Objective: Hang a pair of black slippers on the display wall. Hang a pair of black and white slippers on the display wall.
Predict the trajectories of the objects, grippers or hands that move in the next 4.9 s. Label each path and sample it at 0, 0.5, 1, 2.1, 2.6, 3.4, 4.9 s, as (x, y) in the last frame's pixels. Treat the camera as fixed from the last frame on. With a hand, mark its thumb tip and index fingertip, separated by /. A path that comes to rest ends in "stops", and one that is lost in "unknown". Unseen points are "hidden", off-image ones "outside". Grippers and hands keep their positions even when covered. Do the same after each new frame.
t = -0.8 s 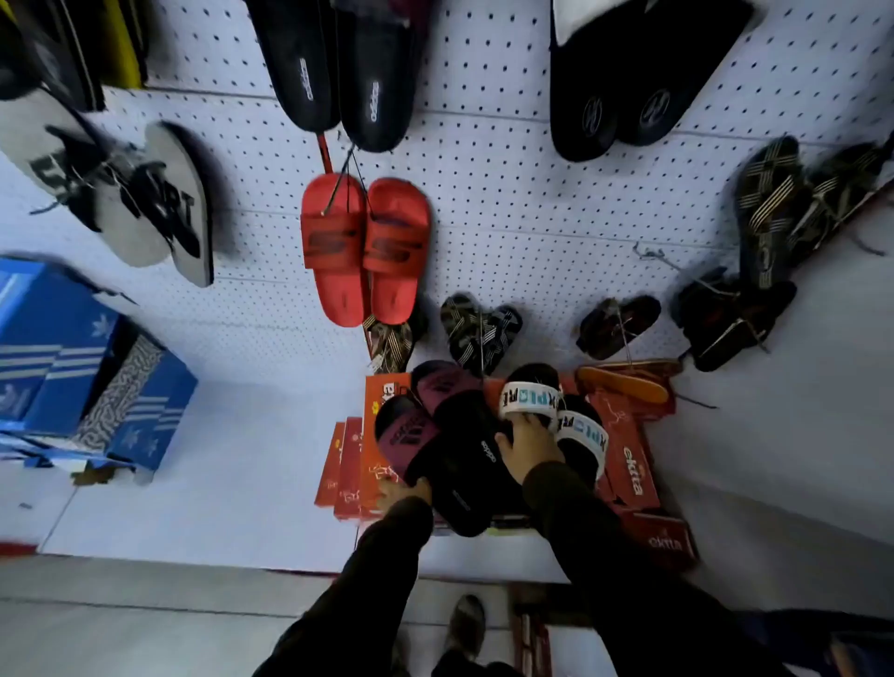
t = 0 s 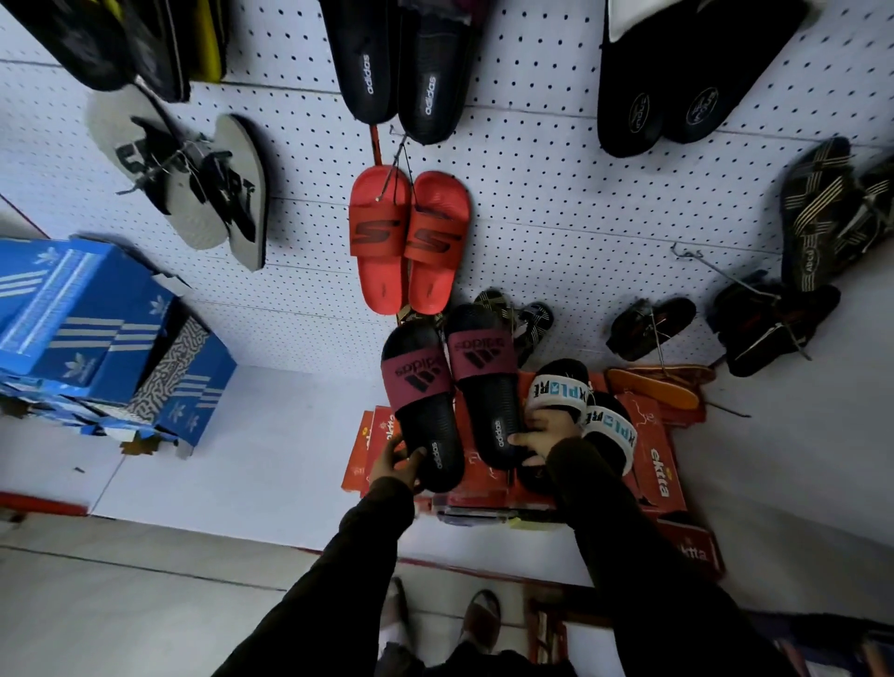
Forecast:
pair of black Adidas slides with maroon straps: (455, 395) (427, 253) outside (373, 22) stops
pair of black Explore slides with white straps: (584, 423) (584, 423) (584, 423) (584, 423) (587, 437) (589, 425) outside
left hand: (423, 453)/(410, 438) (363, 324)/(346, 301) (255, 85)/(231, 49) (363, 214)/(352, 207) (505, 428)/(497, 411) (539, 456)/(520, 451) (656, 133)/(624, 119)
right hand: (508, 444)/(519, 422) (473, 341)/(490, 313) (450, 123)/(479, 85) (485, 253)/(494, 238) (592, 449)/(603, 438) (602, 493)/(606, 484) (803, 146)/(830, 109)

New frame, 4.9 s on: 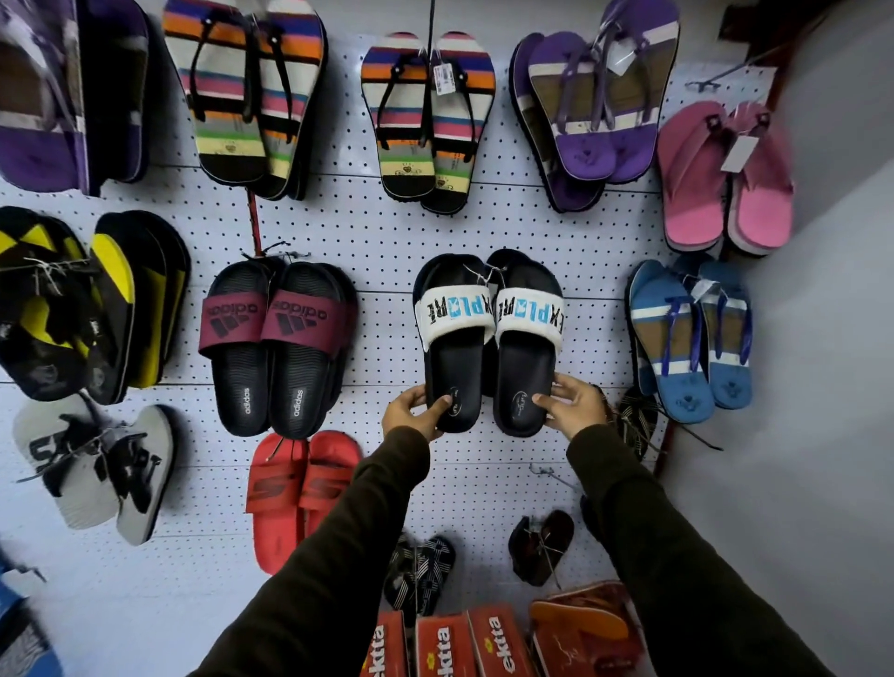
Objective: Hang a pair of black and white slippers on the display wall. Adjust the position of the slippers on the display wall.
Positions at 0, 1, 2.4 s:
pair of black Explore slides with white straps: (490, 343) (481, 327) (426, 326)
left hand: (449, 400)/(434, 392) (473, 347)/(467, 309) (258, 353)/(248, 312)
right hand: (535, 399)/(545, 378) (504, 339)/(514, 305) (291, 319)/(295, 281)

